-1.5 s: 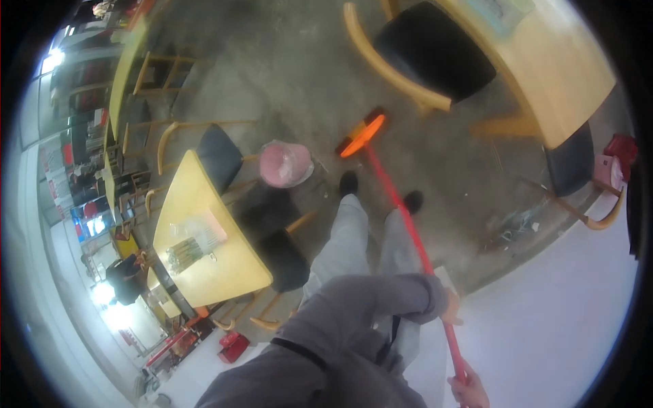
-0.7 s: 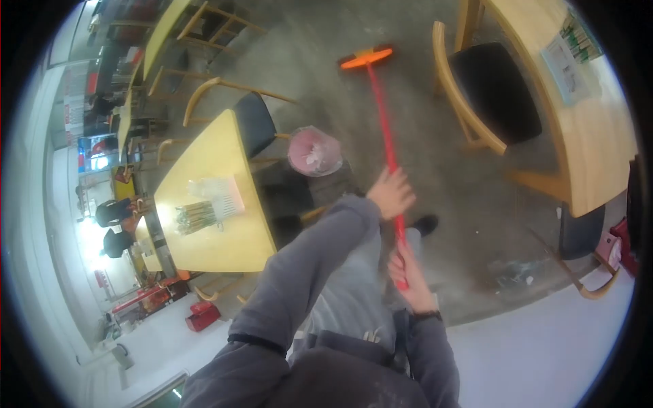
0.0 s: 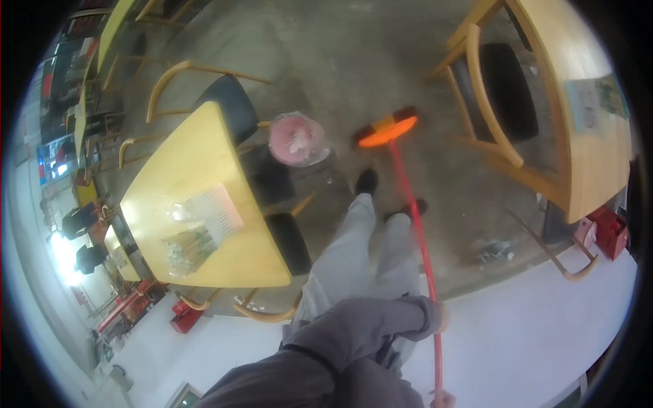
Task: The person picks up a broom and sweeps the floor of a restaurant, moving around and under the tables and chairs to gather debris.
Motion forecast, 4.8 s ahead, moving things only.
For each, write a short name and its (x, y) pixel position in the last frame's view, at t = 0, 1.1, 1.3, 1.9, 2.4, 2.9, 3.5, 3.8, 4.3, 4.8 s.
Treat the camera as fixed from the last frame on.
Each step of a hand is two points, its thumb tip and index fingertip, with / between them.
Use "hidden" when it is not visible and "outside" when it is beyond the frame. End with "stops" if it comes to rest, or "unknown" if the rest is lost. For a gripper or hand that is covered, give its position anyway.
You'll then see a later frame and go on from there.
red-handled broom with orange head: (420, 233) (384, 183) (414, 220) (423, 283) (415, 282) (435, 289) (407, 253) (381, 267) (376, 305) (355, 325)
left hand: (436, 328)/(433, 326) (421, 208)/(418, 205) (447, 253)/(443, 249) (468, 326)/(458, 327) (453, 300)/(445, 301) (471, 345)/(459, 343) (417, 287)/(418, 271) (401, 283)/(405, 265) (380, 308)/(381, 293) (347, 344)/(346, 332)
right hand: (440, 391)/(430, 395) (450, 298)/(443, 308) (468, 332)/(459, 340) (485, 390)/(480, 385) (471, 373)/(468, 373) outside/(469, 404) (409, 358)/(399, 350) (381, 362)/(369, 357) (365, 376)/(359, 372) (329, 398)/(323, 398)

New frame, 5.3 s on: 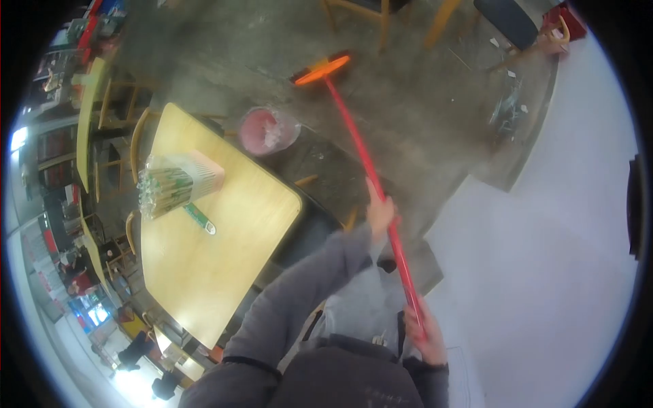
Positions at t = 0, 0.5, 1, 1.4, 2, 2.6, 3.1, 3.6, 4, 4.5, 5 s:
red-handled broom with orange head: (372, 175) (395, 265) (397, 345) (439, 287) (426, 288) (381, 361) (394, 322) (402, 320) (397, 347) (351, 372) (358, 354)
left hand: (389, 199)/(365, 181) (404, 280)/(386, 262) (395, 363)/(391, 362) (432, 297)/(426, 275) (418, 304)/(410, 285) (381, 369)/(377, 367) (398, 317)/(396, 321) (409, 311)/(410, 319) (407, 344)/(404, 343) (348, 383)/(343, 382) (359, 352)/(353, 345)
right hand: (422, 298)/(409, 304) (407, 370)/(399, 365) outside (408, 380)/(407, 371) (407, 366)/(400, 359) outside outside/(396, 401) outside/(420, 397) outside outside (329, 401)/(327, 395)

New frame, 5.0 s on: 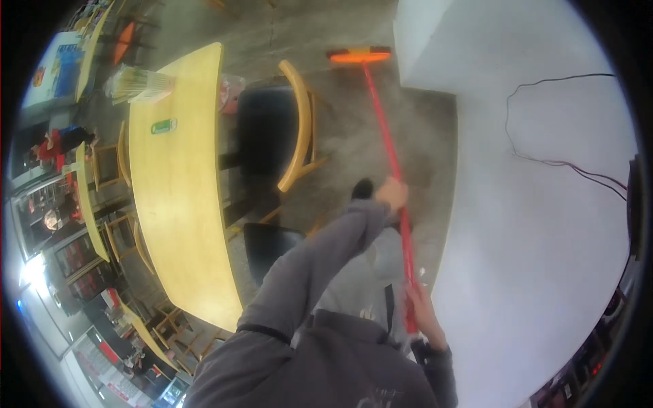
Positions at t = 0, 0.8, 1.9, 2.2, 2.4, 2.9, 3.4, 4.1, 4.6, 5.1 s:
red-handled broom with orange head: (394, 168) (430, 279) (415, 286) (400, 261) (392, 263) (427, 306) (386, 309) (373, 292) (383, 299) (372, 275)
left hand: (406, 186)/(392, 185) (439, 307)/(436, 309) (426, 311)/(417, 310) (405, 275)/(398, 278) (392, 266)/(388, 272) (438, 344)/(435, 347) (404, 326)/(403, 329) (385, 291)/(384, 295) (384, 293)/(390, 299) (365, 262)/(367, 271)
right hand: (410, 287)/(403, 282) (444, 364)/(442, 368) (430, 369)/(426, 373) (420, 344)/(416, 347) (415, 340)/(411, 342) (442, 399)/(438, 402) (435, 377)/(429, 383) (417, 352)/(420, 351) (422, 358)/(423, 356) (397, 341)/(395, 342)

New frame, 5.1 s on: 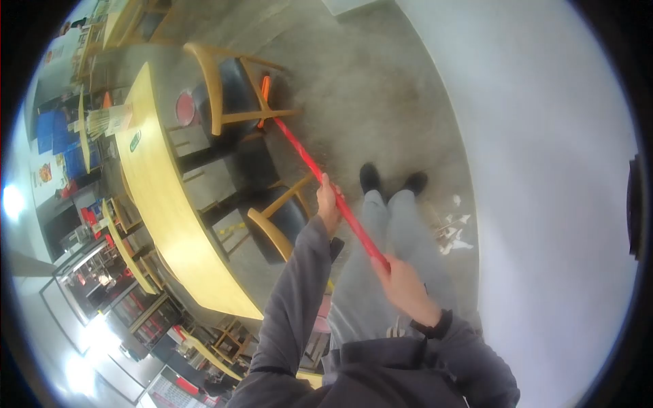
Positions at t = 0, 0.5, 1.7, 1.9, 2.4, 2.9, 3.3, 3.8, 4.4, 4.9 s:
red-handled broom with orange head: (319, 175) (301, 184) (338, 223) (349, 235) (363, 244) (320, 229) (287, 220) (283, 199) (270, 195) (269, 196)
left hand: (324, 173)/(333, 184) (318, 192)/(327, 204) (344, 212)/(355, 223) (355, 223)/(365, 235) (391, 248)/(395, 254) (352, 238)/(359, 241) (307, 217)/(316, 218) (308, 195)/(318, 199) (285, 188)/(293, 192) (284, 187)/(292, 191)
right hand: (379, 262)/(385, 268) (352, 291)/(361, 291) (379, 299)/(384, 301) (393, 309)/(396, 310) (428, 330)/(429, 330) (404, 313)/(406, 323) (347, 284)/(358, 301) (391, 232)/(398, 266) (333, 198)/(342, 226) (347, 199)/(359, 230)

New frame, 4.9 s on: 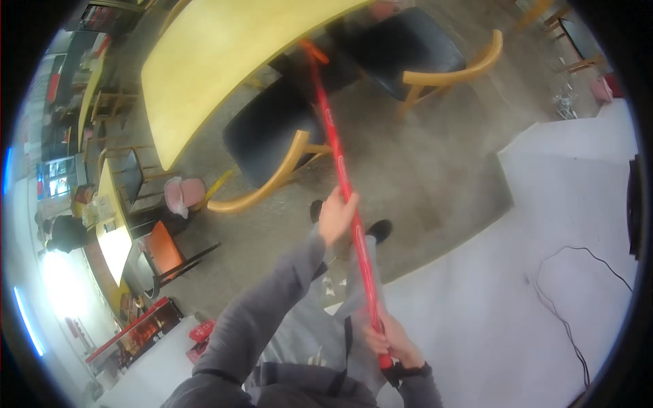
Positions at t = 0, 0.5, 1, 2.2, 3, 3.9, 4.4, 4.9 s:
red-handled broom with orange head: (344, 184) (357, 216) (355, 223) (353, 232) (372, 243) (364, 247) (334, 289) (321, 293)
left hand: (355, 193)/(347, 195) (376, 245)/(369, 243) (369, 249)/(359, 247) (370, 263)/(363, 259) (387, 270)/(381, 265) (378, 277)/(378, 286) (344, 339)/(340, 344) (325, 308)/(322, 309)
right hand: (382, 303)/(356, 315) (401, 358)/(380, 366) (383, 356)/(359, 367) (390, 369)/(368, 383) (395, 379)/(374, 387) (346, 407)/(356, 394) outside (266, 384)/(258, 371)

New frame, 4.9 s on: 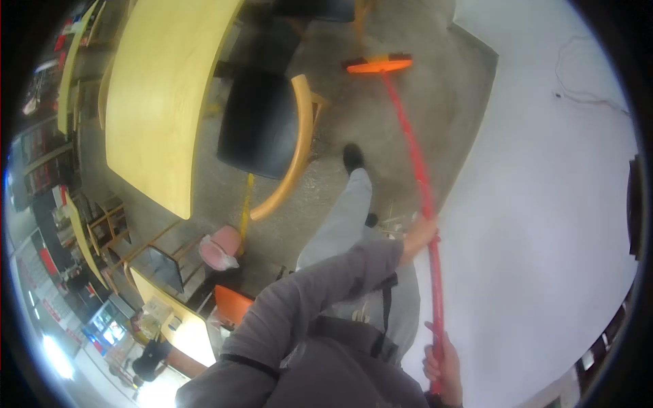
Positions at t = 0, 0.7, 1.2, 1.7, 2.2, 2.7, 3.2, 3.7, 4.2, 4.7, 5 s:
red-handled broom with orange head: (426, 199) (380, 280) (412, 240) (419, 250) (357, 309) (363, 295) (431, 209) (395, 281) (363, 360) (354, 382) (350, 359)
left hand: (437, 216)/(433, 222) (377, 325)/(369, 318) (400, 253)/(402, 229) (397, 262)/(400, 252) (326, 352)/(323, 345) (327, 350)/(322, 342) (400, 244)/(403, 236) (377, 312)/(385, 301) (341, 394)/(344, 385) outside/(342, 405) (349, 386)/(342, 377)
right hand: (446, 333)/(426, 328) (364, 392)/(354, 393) (374, 327)/(357, 328) (380, 317)/(369, 312) (310, 381)/(303, 380) (305, 383)/(302, 379) (383, 270)/(370, 272) (361, 334)/(355, 330) outside/(328, 407) outside outside

